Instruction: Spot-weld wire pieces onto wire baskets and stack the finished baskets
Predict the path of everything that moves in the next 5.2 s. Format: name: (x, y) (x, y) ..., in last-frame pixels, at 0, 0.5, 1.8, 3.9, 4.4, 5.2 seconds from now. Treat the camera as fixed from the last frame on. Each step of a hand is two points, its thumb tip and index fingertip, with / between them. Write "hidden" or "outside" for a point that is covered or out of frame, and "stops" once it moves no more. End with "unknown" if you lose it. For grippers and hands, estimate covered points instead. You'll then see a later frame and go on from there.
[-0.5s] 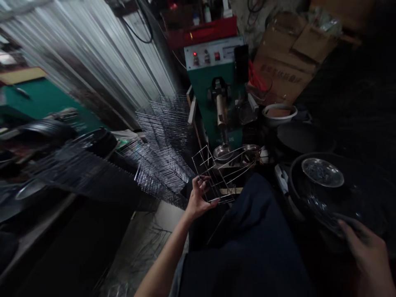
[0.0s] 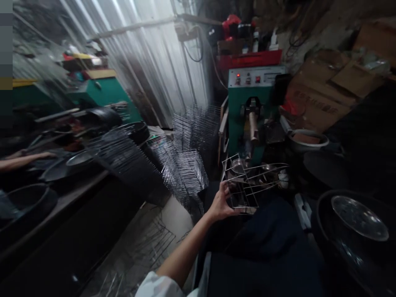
wire basket with curved hoops: (246, 183) (236, 180) (237, 168) (233, 165) (226, 159) (229, 158)
left hand: (243, 212)/(231, 184) (228, 205)/(220, 178) (230, 188)/(224, 170) (225, 187)/(218, 166) (222, 180)/(215, 160) (224, 175)/(217, 153)

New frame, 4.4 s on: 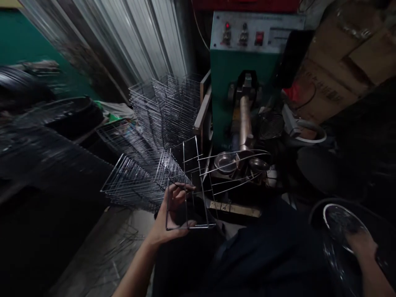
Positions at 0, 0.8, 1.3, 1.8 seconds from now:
wire basket with curved hoops: (201, 181) (207, 178) (203, 168) (203, 162)
left hand: (193, 221)/(182, 186) (195, 218)/(182, 179) (196, 205)/(185, 167) (193, 201)/(180, 162)
right hand: (342, 225)/(358, 232) (250, 192)/(240, 186) (248, 183)/(235, 178) (250, 180)/(237, 174)

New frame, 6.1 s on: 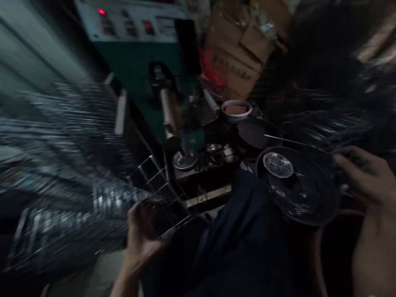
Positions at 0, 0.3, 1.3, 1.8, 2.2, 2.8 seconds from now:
rectangular wire basket frame: hidden (167, 193) (174, 183) (173, 175) (173, 171) (175, 167)
U-shaped wire piece: (306, 147) (229, 147) (189, 171) (188, 163) (187, 161) (188, 158)
right hand: (324, 154)/(324, 155) (242, 145)/(249, 152) (201, 157)/(212, 159) (201, 151)/(212, 153) (201, 148)/(212, 150) (200, 145)/(211, 147)

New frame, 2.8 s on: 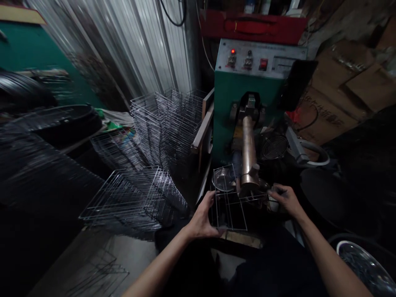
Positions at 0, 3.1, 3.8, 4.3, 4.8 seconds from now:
rectangular wire basket frame: (229, 200) hidden (228, 219) (230, 215) (230, 214)
U-shaped wire piece: hidden (291, 198) (248, 207) (249, 205) (250, 204)
right hand: (267, 191)/(277, 198) (334, 199)/(333, 210) (265, 197)/(275, 206) (268, 195)/(277, 203) (268, 194)/(278, 201)

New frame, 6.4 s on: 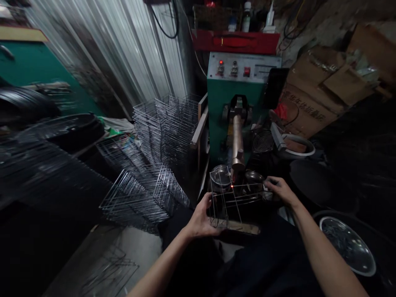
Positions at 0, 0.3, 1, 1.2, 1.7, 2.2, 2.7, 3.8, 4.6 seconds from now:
rectangular wire basket frame: (226, 200) (216, 246) (220, 217) (225, 206) (227, 197) (228, 194) (228, 193) (227, 192) (225, 186)
left hand: (222, 229)/(216, 196) (188, 209)/(200, 207) (212, 252)/(209, 211) (218, 240)/(212, 204) (223, 225)/(216, 193) (224, 222)/(217, 190) (224, 220)/(218, 190) (224, 218)/(218, 189) (223, 207)/(217, 183)
right hand: (264, 184)/(269, 190) (269, 212)/(264, 205) (261, 204)/(261, 203) (258, 189)/(262, 194) (255, 179)/(260, 183) (254, 177)/(259, 182) (254, 176)/(260, 180) (248, 182)/(252, 184) (244, 175)/(249, 179)

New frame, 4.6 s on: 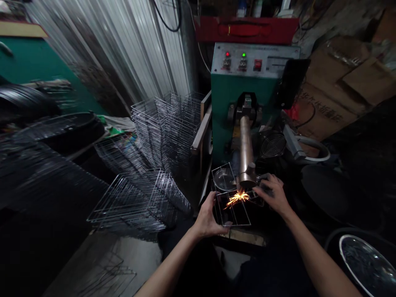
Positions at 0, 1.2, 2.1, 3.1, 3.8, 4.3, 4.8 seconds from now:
rectangular wire basket frame: (231, 198) outside outside outside outside outside (227, 260)
right hand: (253, 186)/(259, 190) (282, 226)/(272, 217) (258, 206)/(256, 209) (257, 200)/(256, 207) (257, 200)/(252, 200) (279, 229)/(271, 233) (351, 254)/(337, 249)

